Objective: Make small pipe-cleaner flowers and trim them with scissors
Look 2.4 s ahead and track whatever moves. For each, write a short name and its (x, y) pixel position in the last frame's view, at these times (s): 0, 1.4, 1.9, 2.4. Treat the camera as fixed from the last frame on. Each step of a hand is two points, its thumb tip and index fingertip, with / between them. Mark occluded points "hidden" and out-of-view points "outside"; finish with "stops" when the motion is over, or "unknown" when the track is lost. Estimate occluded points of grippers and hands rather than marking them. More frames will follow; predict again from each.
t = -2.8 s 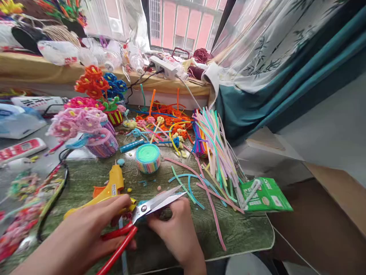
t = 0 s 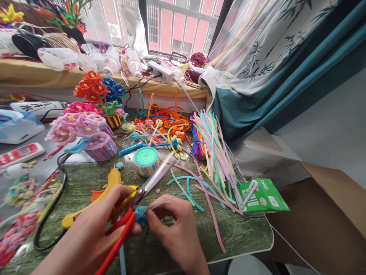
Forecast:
scissors with red and yellow handles: (135, 200) (128, 208) (128, 202) hidden
light blue pipe-cleaner flower: (141, 216) (135, 253) (124, 264) (134, 257)
left hand: (133, 220)/(133, 203) (144, 233)/(135, 222) (146, 228)/(139, 222) unknown
right hand: (144, 216)/(141, 224) (146, 220)/(150, 215) (145, 229)/(157, 216) (153, 211)/(159, 221)

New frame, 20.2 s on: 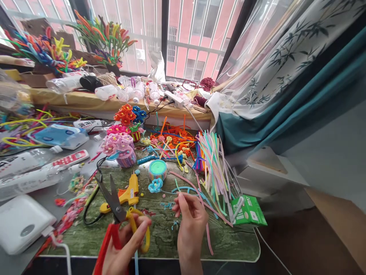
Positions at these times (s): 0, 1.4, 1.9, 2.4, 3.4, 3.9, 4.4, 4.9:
scissors with red and yellow handles: (121, 218) (87, 209) (91, 198) (108, 197) (99, 191) (102, 189) (102, 180) (101, 170)
light blue pipe-cleaner flower: (156, 186) (107, 198) (109, 189) (127, 196) (121, 188) (123, 189) (123, 182) (124, 174)
left hand: (141, 222)/(142, 216) (106, 198)/(108, 199) (113, 190)/(110, 193) (125, 199)/(124, 195) (121, 189)/(124, 180) (122, 191)/(126, 186) unknown
right hand: (180, 193)/(174, 198) (163, 207)/(162, 213) (164, 207)/(159, 188) (132, 207)/(128, 226) (122, 204)/(120, 222) (120, 207)/(122, 221) (146, 192)/(137, 209) (125, 203)/(133, 210)

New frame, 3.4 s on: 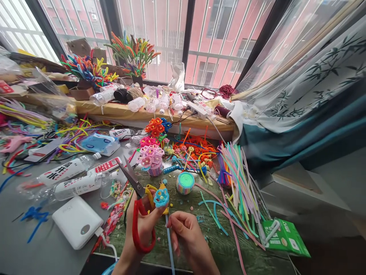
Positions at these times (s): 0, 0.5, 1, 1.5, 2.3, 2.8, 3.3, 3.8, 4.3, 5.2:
scissors with red and yellow handles: (143, 199) (143, 196) (147, 190) (151, 183) (157, 180) (155, 181) (152, 182) (157, 182) (163, 187) (163, 209)
light blue pipe-cleaner flower: (161, 198) (162, 199) (165, 193) (168, 187) hidden hidden hidden hidden hidden hidden
light blue pipe-cleaner flower with fuzzy stem: hidden hidden hidden hidden (174, 157) (174, 157) (174, 157) (208, 138) (221, 210) (234, 206)
right hand: (170, 216)/(164, 231) (168, 219)/(164, 230) (191, 208)/(178, 221) (177, 217)/(177, 221) (203, 160)/(206, 158) (198, 168)/(201, 165) (174, 158)/(175, 153) (198, 134)/(198, 138) (205, 202)/(202, 199) (228, 209)/(221, 207)

